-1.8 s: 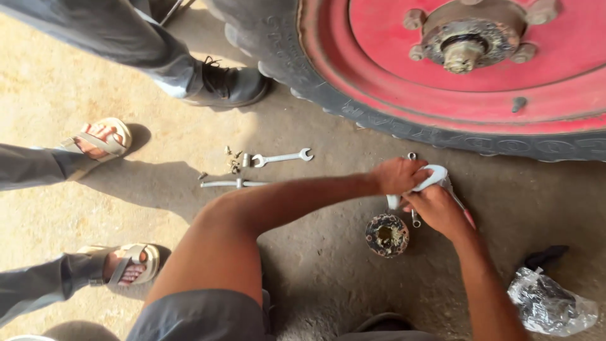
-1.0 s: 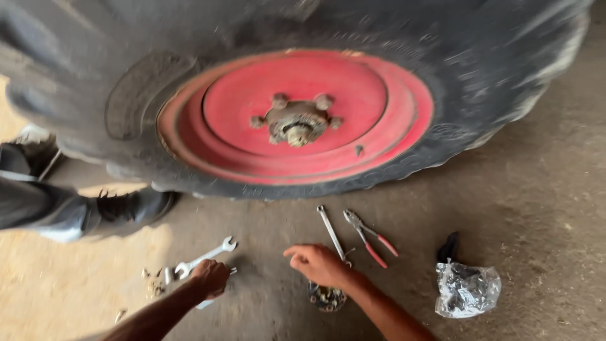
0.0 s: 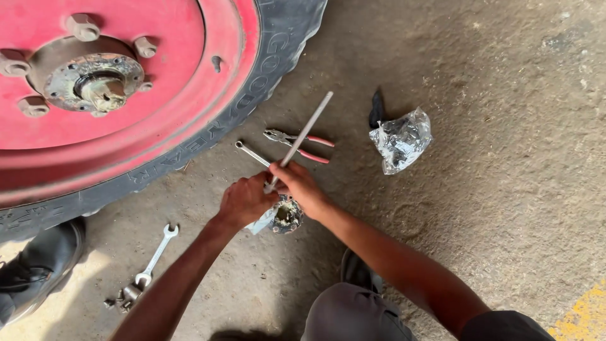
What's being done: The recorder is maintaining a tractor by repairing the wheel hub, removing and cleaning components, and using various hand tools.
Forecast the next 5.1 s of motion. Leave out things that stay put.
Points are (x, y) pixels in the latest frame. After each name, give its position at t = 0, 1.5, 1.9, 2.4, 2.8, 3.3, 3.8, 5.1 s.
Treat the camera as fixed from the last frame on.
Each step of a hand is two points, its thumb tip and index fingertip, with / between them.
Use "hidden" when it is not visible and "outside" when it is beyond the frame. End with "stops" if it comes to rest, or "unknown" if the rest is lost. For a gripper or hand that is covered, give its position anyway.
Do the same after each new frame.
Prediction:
light blue cloth rag: (262, 221) (205, 181) (232, 164) (237, 117) outside hidden hidden hidden
steel sliding T-handle bar: (299, 141) (190, 166) (176, 161) outside hidden hidden hidden hidden
left hand: (273, 197)/(268, 185) (207, 141)/(214, 139) (203, 134)/(233, 126) (259, 155)/(257, 156) unknown
right hand: (274, 167)/(270, 173) (259, 161)/(258, 160) (238, 158)/(237, 152) (245, 107)/(242, 95) unknown

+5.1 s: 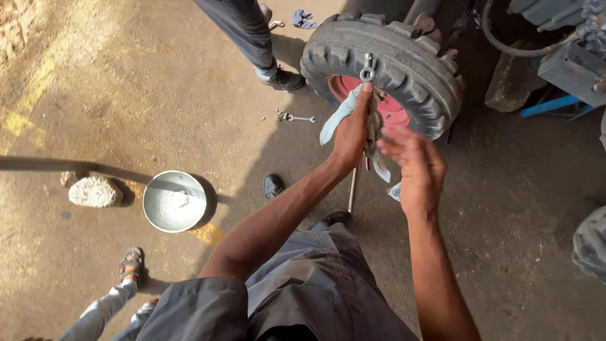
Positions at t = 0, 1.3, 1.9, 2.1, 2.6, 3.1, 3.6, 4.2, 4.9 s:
light blue cloth rag: (343, 118) (400, 143) (387, 134) (392, 107) (409, 123) (467, 178) (394, 167) (459, 149) (454, 167)
steel sliding T-handle bar: (361, 142) (401, 173) (382, 166) (383, 151) (422, 159) (513, 148) (491, 167) (472, 167) (462, 180)
left hand: (368, 87)/(382, 97) (426, 144)/(432, 130) (420, 136)/(425, 140) (409, 79)/(408, 93) (409, 92)/(414, 98) (498, 178)/(488, 179) (422, 179)/(405, 185) (444, 175)/(459, 156) (425, 117)/(449, 122)
right hand: (394, 138)/(396, 118) (454, 143)/(442, 121) (458, 132)/(456, 118) (398, 154)/(377, 152) (469, 183)/(444, 172) (513, 164)/(481, 152) (548, 142)/(545, 137) (474, 135)/(466, 139) (473, 146)/(468, 145)

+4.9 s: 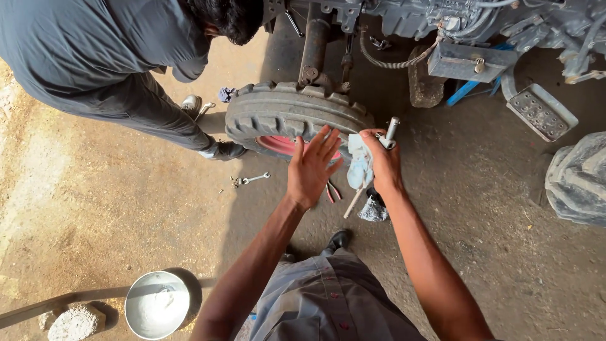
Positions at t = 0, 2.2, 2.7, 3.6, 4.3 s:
light blue cloth rag: (359, 163) (312, 180) (314, 183) (317, 154) (324, 178)
steel sliding T-handle bar: (371, 170) (322, 180) (324, 184) (327, 159) (330, 167)
right hand: (362, 136)/(360, 137) (316, 167)/(316, 169) (318, 167)/(319, 168) (320, 152)/(320, 151) (325, 155)/(326, 157)

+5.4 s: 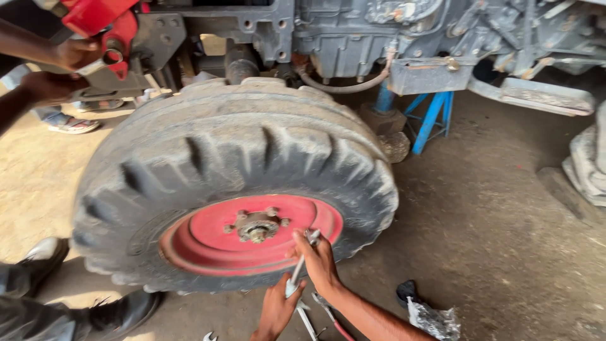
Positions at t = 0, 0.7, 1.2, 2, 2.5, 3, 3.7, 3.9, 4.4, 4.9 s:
light blue cloth rag: (294, 292) (291, 295) (288, 281) (258, 284) (271, 294) (268, 306) (243, 295) (266, 299) (331, 286) (389, 272)
steel sliding T-handle bar: (298, 268) (301, 273) (294, 299) (263, 287) (284, 275) (291, 287) (262, 297) (279, 286) (368, 264) (393, 243)
left hand: (303, 285)/(295, 279) (287, 275)/(292, 282) (288, 269)/(299, 272) (240, 266)/(248, 262) (258, 264)/(266, 272) (274, 278)/(273, 275) (250, 276)/(244, 283) (274, 275)/(266, 273) (333, 272)/(342, 258) (394, 256)/(384, 241)
right hand: (294, 242)/(291, 242) (292, 242)/(290, 234) (277, 247)/(278, 242) (278, 302)/(273, 296) (306, 286)/(305, 279) (311, 300)/(314, 296) (268, 307)/(272, 306) (284, 298)/(284, 290) (361, 253)/(361, 258) (384, 232)/(384, 233)

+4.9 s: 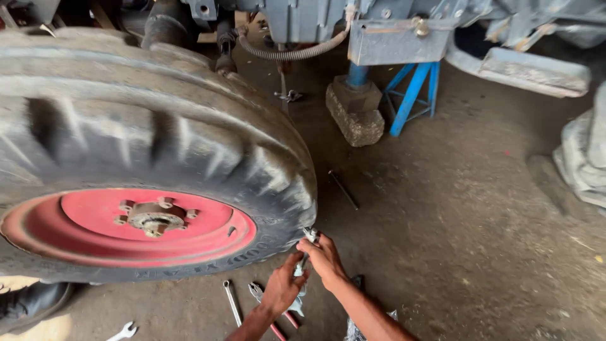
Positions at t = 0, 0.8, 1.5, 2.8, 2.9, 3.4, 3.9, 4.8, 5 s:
light blue cloth rag: (298, 289) (274, 312) outside outside outside (140, 317) (146, 315) (132, 293) (151, 307)
steel sliding T-handle bar: (304, 258) (306, 317) outside stops
long L-shaped socket wrench: hidden (332, 218) (287, 283) (214, 298) (220, 294) (206, 284) (257, 272) (148, 219) outside
left hand: (307, 271)/(301, 252) (306, 292)/(304, 293) (306, 311)/(291, 293) (112, 299)/(120, 295) (115, 292)/(124, 289) (116, 269)/(127, 265) (134, 260)/(147, 256) (131, 247)/(145, 245) (150, 253)/(157, 245)
right hand: (300, 243)/(300, 244) (362, 265)/(357, 256) (280, 290)/(280, 285) (196, 318)/(202, 299) (193, 314)/(198, 295) (207, 290)/(205, 281) (333, 248)/(314, 246) (183, 201)/(146, 236) outside

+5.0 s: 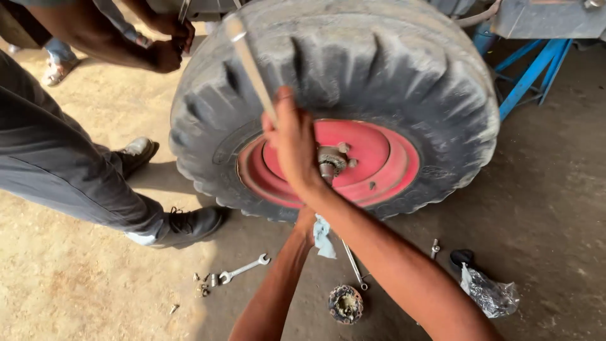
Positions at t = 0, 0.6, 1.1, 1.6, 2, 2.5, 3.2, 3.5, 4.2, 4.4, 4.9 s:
light blue cloth rag: (323, 237) (329, 236) (323, 235) (291, 287) (281, 274) (282, 261) (305, 237) (302, 225) (322, 240) stops
long L-shaped socket wrench: (279, 128) (331, 138) (405, 191) (228, 225) (266, 227) (288, 242) (289, 220) (290, 211) (380, 235) (382, 235) (358, 156)
left hand: (326, 197)/(329, 192) (323, 195)/(331, 199) (316, 195)/(323, 205) (314, 221)/(316, 225) (299, 248)/(297, 246) (286, 227)/(289, 221) (312, 212)/(301, 219) (299, 187)/(292, 203) (318, 199)/(323, 196) (321, 199)/(325, 199) (320, 202)/(328, 203)
right hand: (285, 91)/(272, 130) (322, 144)/(309, 145) (426, 167)/(438, 155) (224, 231)/(225, 222) (274, 233)/(277, 226) (304, 239)/(303, 237) (323, 192)/(313, 196) (312, 226)/(297, 244) (390, 228)/(384, 230) (388, 227)/(381, 228) (342, 175)/(341, 174)

